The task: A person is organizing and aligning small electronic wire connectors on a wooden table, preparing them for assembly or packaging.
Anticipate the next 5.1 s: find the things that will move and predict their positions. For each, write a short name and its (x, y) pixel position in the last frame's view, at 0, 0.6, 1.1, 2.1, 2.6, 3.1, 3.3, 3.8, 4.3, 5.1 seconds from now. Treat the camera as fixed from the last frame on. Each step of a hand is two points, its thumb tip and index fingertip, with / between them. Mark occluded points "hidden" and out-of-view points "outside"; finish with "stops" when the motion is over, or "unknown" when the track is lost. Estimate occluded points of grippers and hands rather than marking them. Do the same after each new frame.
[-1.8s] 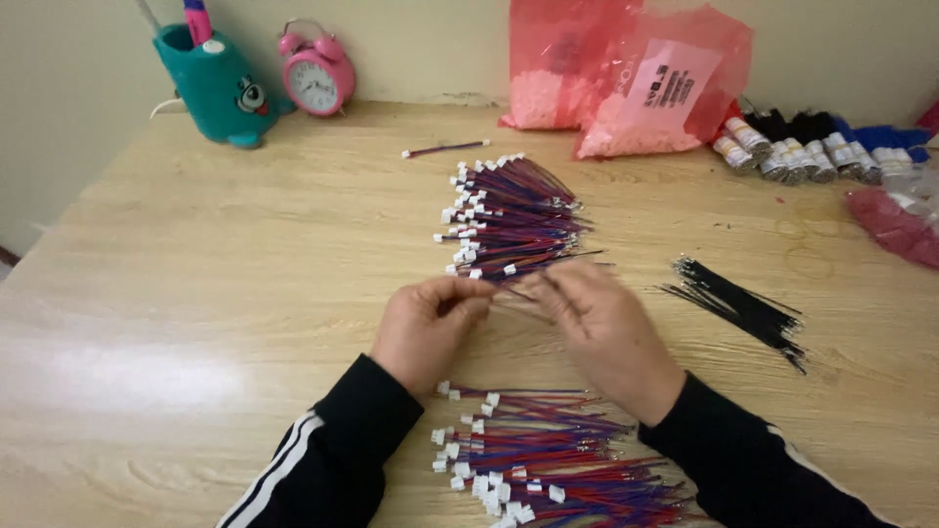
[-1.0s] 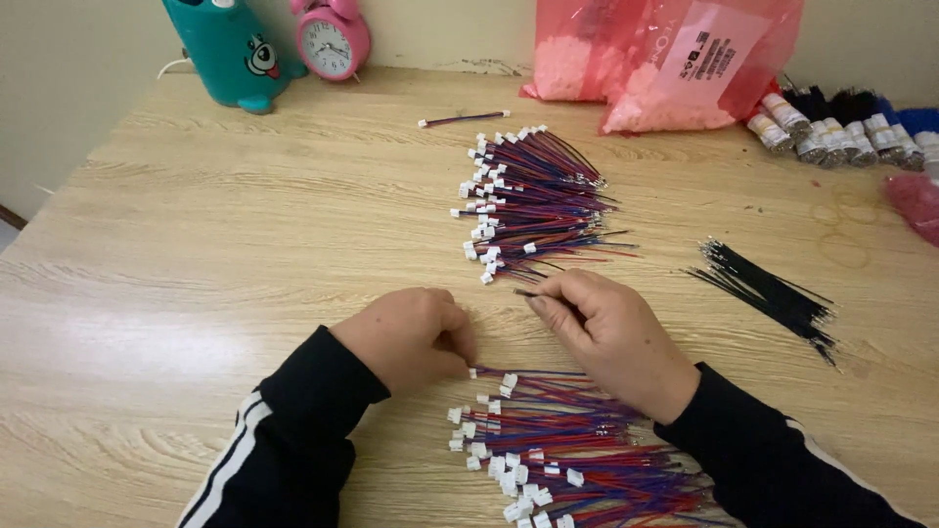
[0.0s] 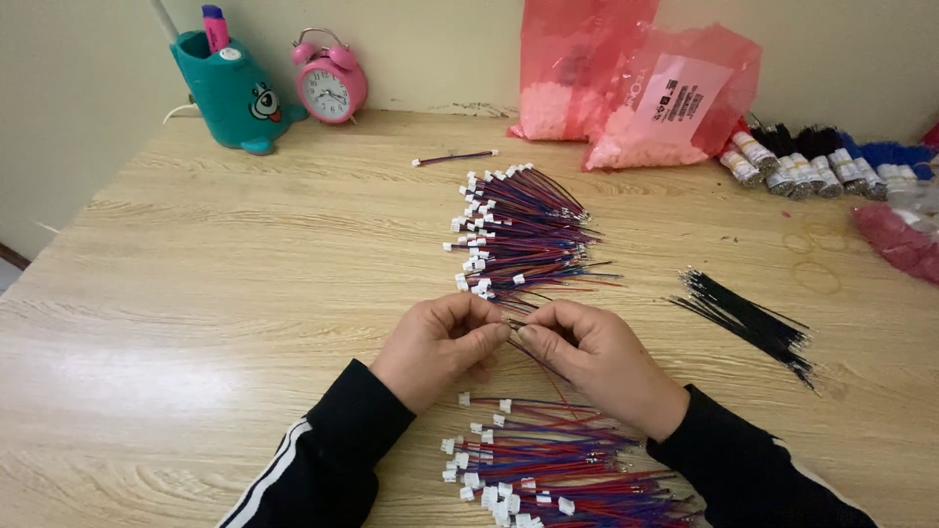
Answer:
first bunch of black wires: (540, 329) (552, 320) (558, 323) (560, 322) (560, 322) (555, 323) (552, 303) (543, 311) (534, 330) (539, 319)
white connector with red-blue wires: (534, 359) (531, 346) (536, 348) (539, 352) (550, 365) (552, 370) (542, 329) (517, 306) stops
white connector with red-blue wires: (525, 402) (525, 402) (525, 402) (525, 402) (525, 402) (525, 402) (525, 402) (526, 398) (529, 353) (536, 340)
left hand: (506, 334)/(503, 329) (499, 326)/(505, 313) (503, 332)/(509, 313) (503, 331)/(509, 314) (508, 331)/(511, 314) (513, 335)/(515, 319) (502, 317)/(504, 302) (474, 427)/(476, 383) (485, 351)/(488, 332) (504, 340)/(503, 324)
right hand: (527, 327)/(517, 336) (534, 331)/(528, 329) (532, 329)/(527, 330) (534, 332)/(529, 325) (530, 333)/(528, 332) (529, 332)/(526, 333) (537, 302)/(530, 311) (531, 322)/(545, 339) (537, 323)/(540, 340) (546, 319)/(532, 317)

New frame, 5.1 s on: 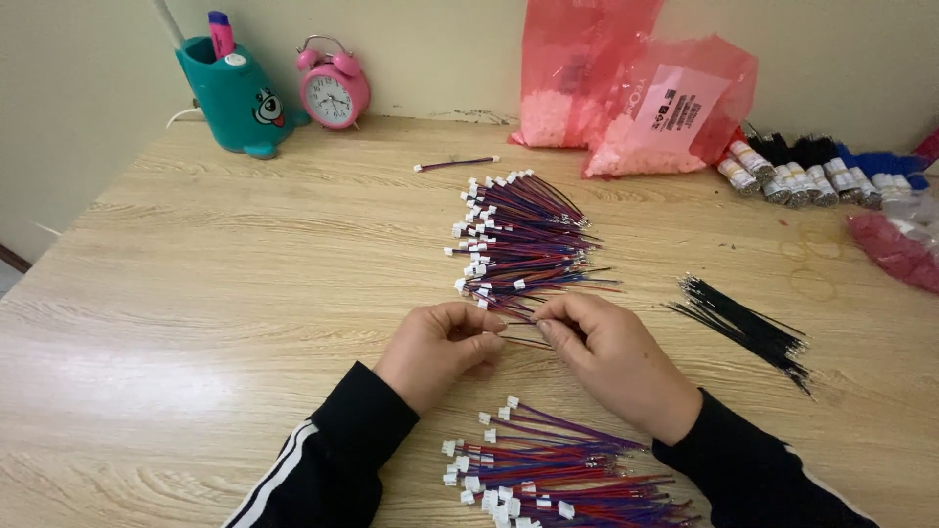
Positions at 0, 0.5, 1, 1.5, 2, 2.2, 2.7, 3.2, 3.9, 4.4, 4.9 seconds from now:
first bunch of black wires: (537, 324) (546, 337) (549, 335) (553, 333) (553, 332) (554, 333) (554, 336) (546, 302) (539, 331) (537, 334) (537, 338)
white connector with red-blue wires: (534, 345) (536, 355) (538, 348) (539, 347) (539, 346) (539, 348) (553, 381) (517, 314) stops
white connector with red-blue wires: (575, 425) (575, 425) (575, 425) (575, 425) (575, 425) (575, 425) (575, 425) (575, 425) (533, 350) stops
left hand: (502, 345)/(501, 329) (516, 341)/(517, 331) (502, 334)/(511, 319) (502, 331)/(510, 318) (499, 330)/(507, 317) (499, 329)/(507, 317) (510, 334)/(515, 322) (502, 375)/(517, 332) (501, 343)/(508, 335) (498, 326)/(508, 321) (498, 327)/(508, 323)
right hand: (544, 324)/(530, 321) (535, 336)/(527, 339) (531, 333)/(526, 336) (532, 334)/(524, 331) (531, 334)/(526, 331) (529, 338)/(527, 337) (528, 333)/(523, 337) (549, 308)/(543, 299) (535, 324)/(525, 330) (533, 337)/(528, 338) (535, 344)/(530, 345)

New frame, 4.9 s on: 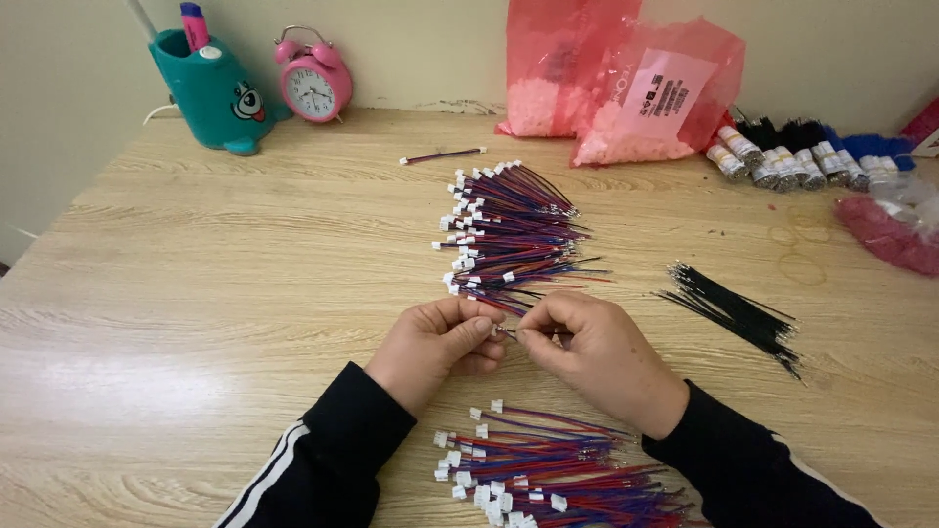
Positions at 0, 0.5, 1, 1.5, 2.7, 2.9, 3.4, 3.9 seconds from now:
second bunch of black wires: hidden hidden hidden hidden (722, 281) (747, 263) (828, 223) (911, 242)
white connector with red-blue wires: (525, 343) (527, 344) (528, 348) (530, 349) (509, 329) stops
left hand: (489, 321)/(499, 317) (490, 323)/(500, 319) (492, 324)/(502, 321) (496, 325)/(507, 319) (440, 291)/(451, 277) (442, 294)/(453, 280) stops
right hand: (526, 337)/(521, 339) (524, 335)/(520, 340) (519, 335)/(520, 341) (516, 330)/(514, 337) (719, 281)/(731, 291) (741, 258)/(752, 274) (814, 224)/(785, 209) (937, 213)/(904, 205)

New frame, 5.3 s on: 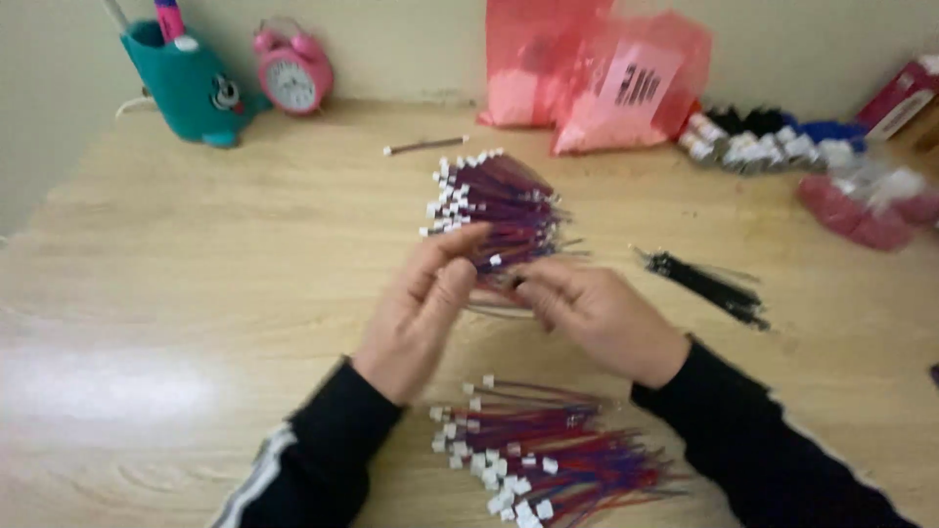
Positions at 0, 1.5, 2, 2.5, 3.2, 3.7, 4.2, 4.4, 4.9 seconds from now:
second bunch of black wires: (531, 287) (536, 316) (536, 315) (535, 315) (525, 317) (563, 255) (524, 307) stops
white connector with red-blue wires: (547, 389) (516, 342) (517, 340) (519, 342) (533, 369) (508, 312) (493, 297) stops
white connector with red-blue wires: hidden (526, 395) (526, 395) (526, 395) (526, 395) (526, 395) (526, 398) (529, 397) (523, 360)
left hand: (464, 268)/(482, 230) (495, 337)/(499, 329) (476, 327)/(488, 316) (476, 327)/(488, 316) (485, 328)/(492, 318) (468, 336)/(474, 304) (471, 390)/(465, 366) (474, 413)/(467, 377) (461, 353)/(465, 342)
right hand: (520, 290)/(507, 298) (508, 328)/(503, 325) (511, 328)/(504, 325) (507, 324)/(502, 321) (508, 329)/(503, 325) (555, 260)/(537, 262) (508, 313)/(503, 324) (508, 311)/(514, 321) (510, 319)/(511, 325)

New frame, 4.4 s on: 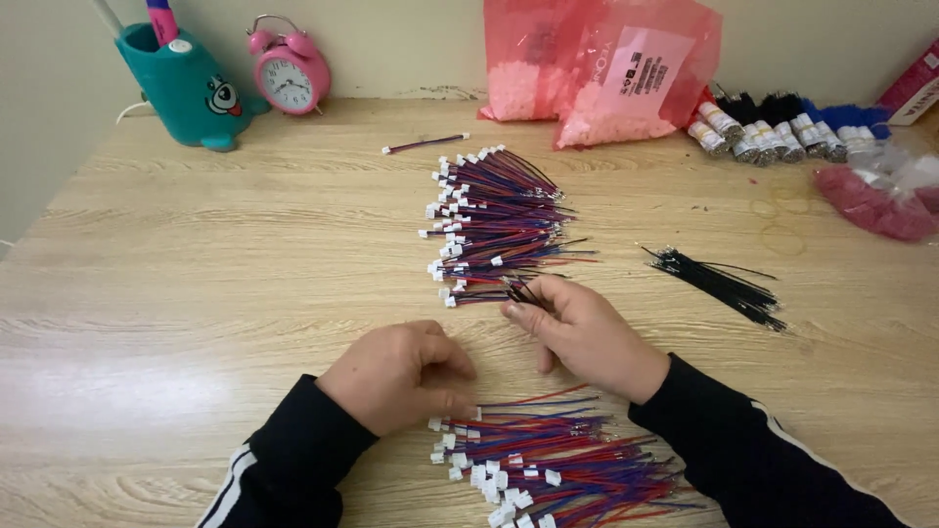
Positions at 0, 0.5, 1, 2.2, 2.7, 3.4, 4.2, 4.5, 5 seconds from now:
second bunch of black wires: (530, 298) (528, 305) (524, 332) (541, 311) (533, 316) (533, 308) (529, 308) (529, 309) (521, 310)
white connector with red-blue wires: (531, 399) (525, 361) (533, 364) (536, 365) (535, 353) (515, 332) (516, 332) (515, 333) (521, 344)
left hand: (474, 416)/(468, 378) (461, 354)/(466, 342) (478, 338)/(483, 328) (487, 332)/(492, 327) (485, 317)/(486, 304) (475, 312)/(483, 304) stops
right hand: (509, 311)/(515, 320) (511, 319)/(512, 325) (507, 340)/(501, 339) (516, 319)/(514, 321) (498, 324)/(498, 329) (513, 315)/(504, 316) (506, 317)/(505, 318) stops

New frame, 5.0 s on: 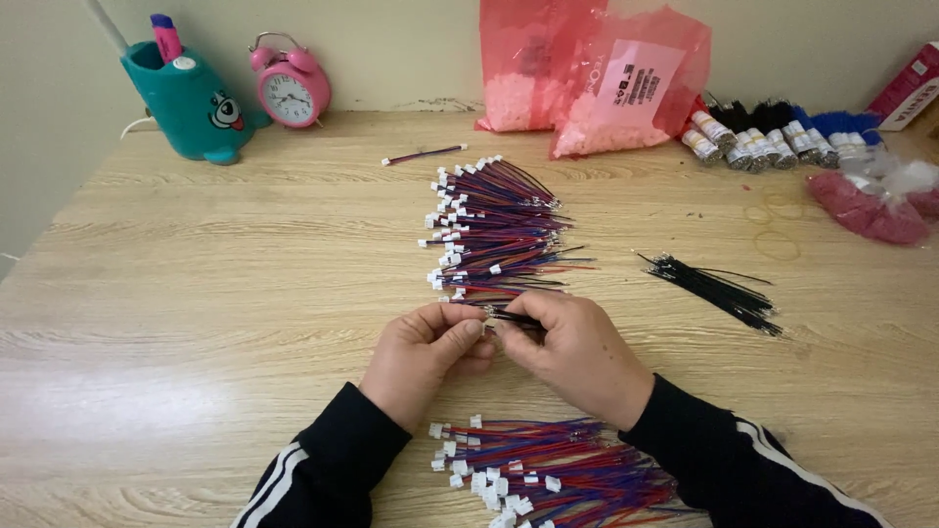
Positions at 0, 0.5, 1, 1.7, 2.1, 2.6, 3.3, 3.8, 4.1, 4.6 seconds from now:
second bunch of black wires: (521, 320) (532, 289) (544, 268) (520, 311) (518, 325) (522, 326) (527, 323) (525, 325) (518, 327) (557, 276)
white connector with red-blue wires: (521, 353) (505, 322) (496, 309) (496, 309) hidden hidden hidden hidden hidden hidden
white connector with red-blue wires: hidden (535, 423) (535, 424) (524, 412) (509, 351) (509, 350) (514, 341) (516, 345) (517, 354) (500, 304)
left hand: (477, 323)/(484, 316) (467, 310)/(472, 301) (491, 435)/(487, 420) (477, 404)/(478, 400) (474, 333)/(482, 329) (478, 330)/(477, 336) (473, 331)/(483, 320) (476, 333)/(485, 323) (484, 337)/(491, 332) (440, 309)/(451, 275)
right hand: (501, 330)/(500, 329) (517, 288)/(513, 298) (540, 283)/(539, 283) (512, 319)/(521, 335) (504, 329)/(505, 343) (498, 335)/(505, 344) (502, 328)/(507, 343) (503, 331)/(519, 351) (499, 334)/(526, 353) (540, 281)/(535, 274)

